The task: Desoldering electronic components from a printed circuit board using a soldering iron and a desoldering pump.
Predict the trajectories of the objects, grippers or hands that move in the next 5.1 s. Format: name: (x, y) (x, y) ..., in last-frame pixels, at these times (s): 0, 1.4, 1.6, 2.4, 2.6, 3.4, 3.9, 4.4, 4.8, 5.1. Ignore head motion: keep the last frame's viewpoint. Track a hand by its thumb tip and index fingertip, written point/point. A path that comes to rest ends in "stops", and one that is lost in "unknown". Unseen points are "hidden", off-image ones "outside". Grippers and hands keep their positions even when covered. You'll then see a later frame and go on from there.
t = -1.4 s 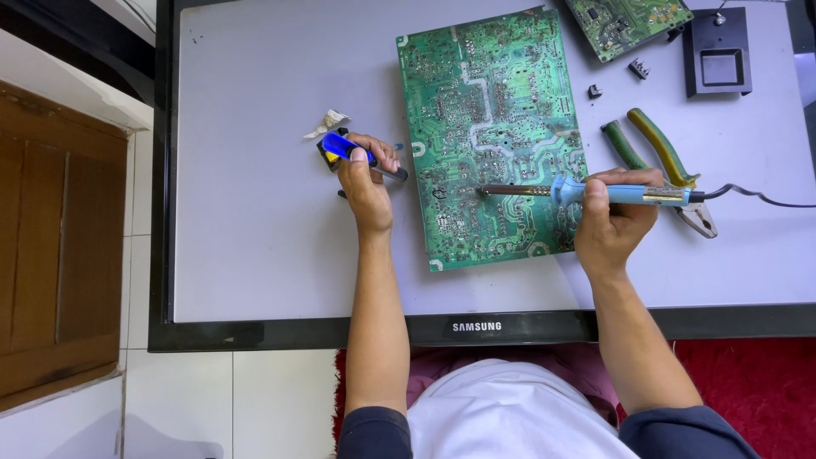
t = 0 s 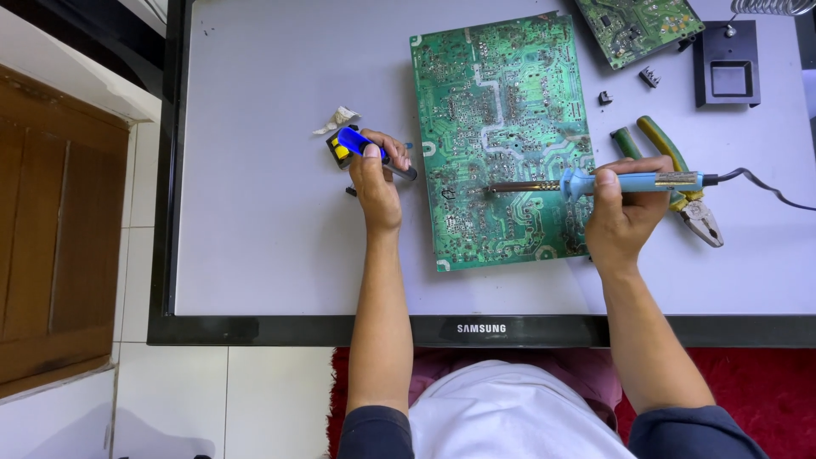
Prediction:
light blue soldering iron: (579, 185) (570, 169) (563, 159) (576, 167) (577, 159) (512, 98) (479, 103) (476, 110) (511, 94) (512, 95)
right hand: (608, 170)/(620, 174) (584, 144)/(606, 151) (575, 131)/(600, 134) (593, 138)/(608, 149) (600, 134)/(605, 144) (508, 66)/(519, 65) (471, 69)/(490, 68) (461, 97)/(469, 96) (498, 57)/(511, 61) (502, 54)/(520, 61)

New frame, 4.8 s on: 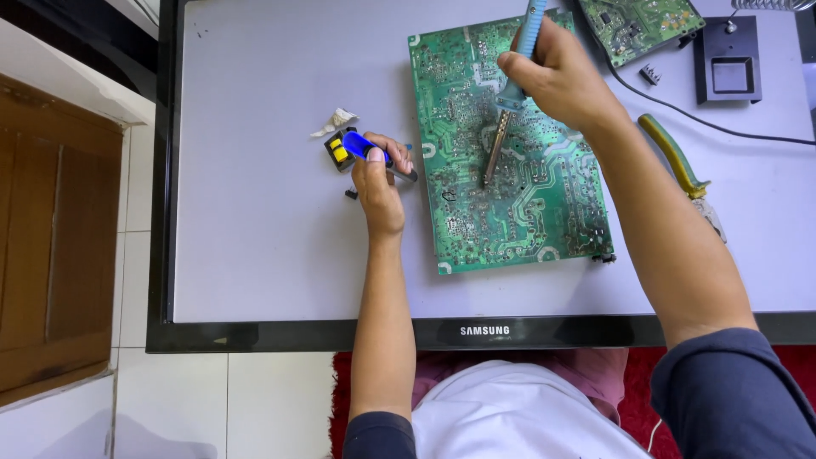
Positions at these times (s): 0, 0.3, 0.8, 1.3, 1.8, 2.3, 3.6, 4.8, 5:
light blue soldering iron: (513, 94) (513, 95) (508, 97) (501, 108) (517, 100) (525, 103) (571, 178) (572, 166) (584, 155)
right hand: (499, 58)/(513, 61) (503, 54)/(521, 61) (495, 60)/(511, 64) (488, 72)/(505, 78) (511, 59)/(528, 69) (524, 64)/(533, 71) (598, 163)/(605, 166) (589, 141)/(600, 144) (610, 131)/(612, 139)

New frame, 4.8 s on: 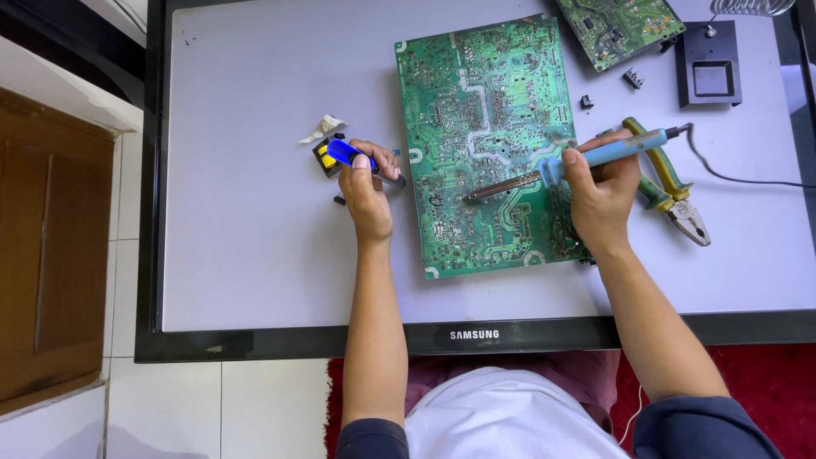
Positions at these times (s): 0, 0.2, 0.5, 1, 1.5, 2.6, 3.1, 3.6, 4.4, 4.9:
light blue soldering iron: (556, 170) (568, 158) (558, 170) (523, 169) (553, 155) (523, 172) (537, 165) (535, 170) (484, 142) (554, 179)
blue and silver desoldering pump: (365, 163) (363, 164) (364, 165) (365, 162) (368, 162) (365, 162) (365, 161) (364, 160) (355, 166) (379, 177)
right hand: (571, 145)/(583, 148) (592, 135)/(595, 143) (580, 143)/(586, 148) (528, 146)/(554, 146) (561, 131)/(575, 139) (529, 148)/(541, 150) (552, 138)/(562, 143) (541, 151)/(557, 149) (459, 151)/(489, 156) (568, 163)/(581, 165)

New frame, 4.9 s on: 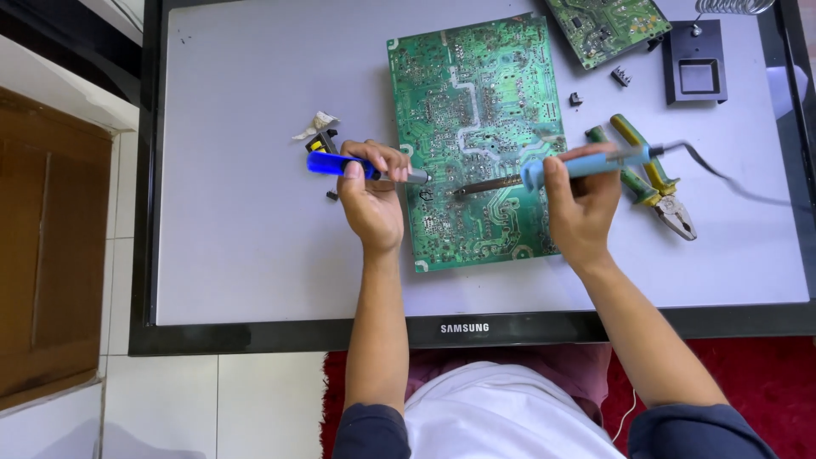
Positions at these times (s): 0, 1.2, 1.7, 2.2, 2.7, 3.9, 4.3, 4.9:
light blue soldering iron: (538, 173) (598, 159) (569, 167) (546, 169) (523, 138) (479, 105) (451, 112) (446, 111)
blue and silver desoldering pump: (366, 170) (424, 168) (339, 162) (371, 163) (368, 150) (355, 156) (359, 154) (362, 156)
left hand: (355, 159)/(378, 169) (448, 180)/(449, 171) (333, 157)/(354, 153) (357, 150)/(393, 183) (374, 146)/(392, 156) (346, 147)/(363, 151) (357, 147)/(378, 153) (361, 149)/(381, 155)
right hand: (551, 157)/(564, 159) (632, 142)/(634, 151) (594, 144)/(592, 154) (566, 145)/(567, 153) (533, 119)/(538, 116) (468, 59)/(489, 73) (442, 76)/(467, 84) (428, 87)/(455, 83)

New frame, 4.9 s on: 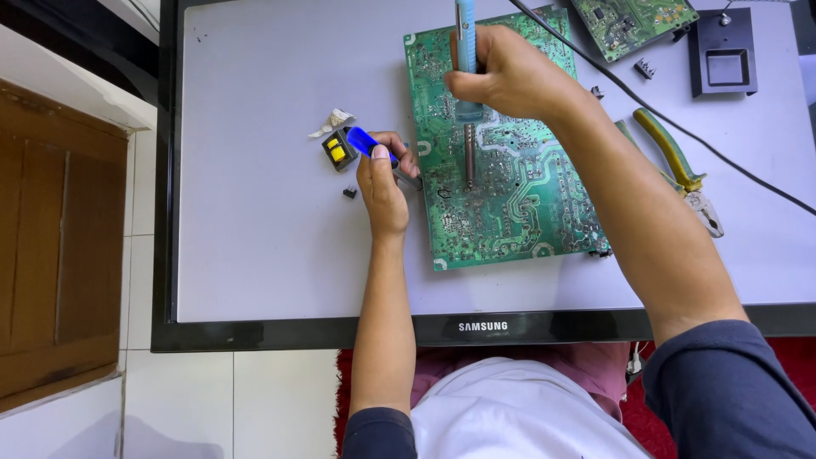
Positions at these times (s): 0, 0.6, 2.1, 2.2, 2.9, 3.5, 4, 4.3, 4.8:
light blue soldering iron: (468, 108) (513, 101) (593, 168) (597, 166) (577, 174) (543, 185) (512, 142) (542, 169) (568, 178)
blue and silver desoldering pump: (383, 156) (382, 156) (432, 170) (436, 165) (375, 166) (395, 167) (389, 159) stops
left hand: (382, 148)/(402, 154) (380, 148)/(399, 153) (433, 163)/(455, 171) (445, 164)/(462, 164) (379, 169)/(393, 154) (384, 152)/(416, 183) (393, 155)/(413, 169) (382, 151)/(406, 168) (384, 152)/(407, 169)
right hand: (450, 84)/(478, 80) (505, 68)/(521, 79) (629, 142)/(624, 157) (633, 141)/(628, 157) (610, 148)/(605, 164) (556, 157)/(565, 174) (511, 105)/(539, 139) (550, 140)/(570, 162) (583, 150)/(591, 177)

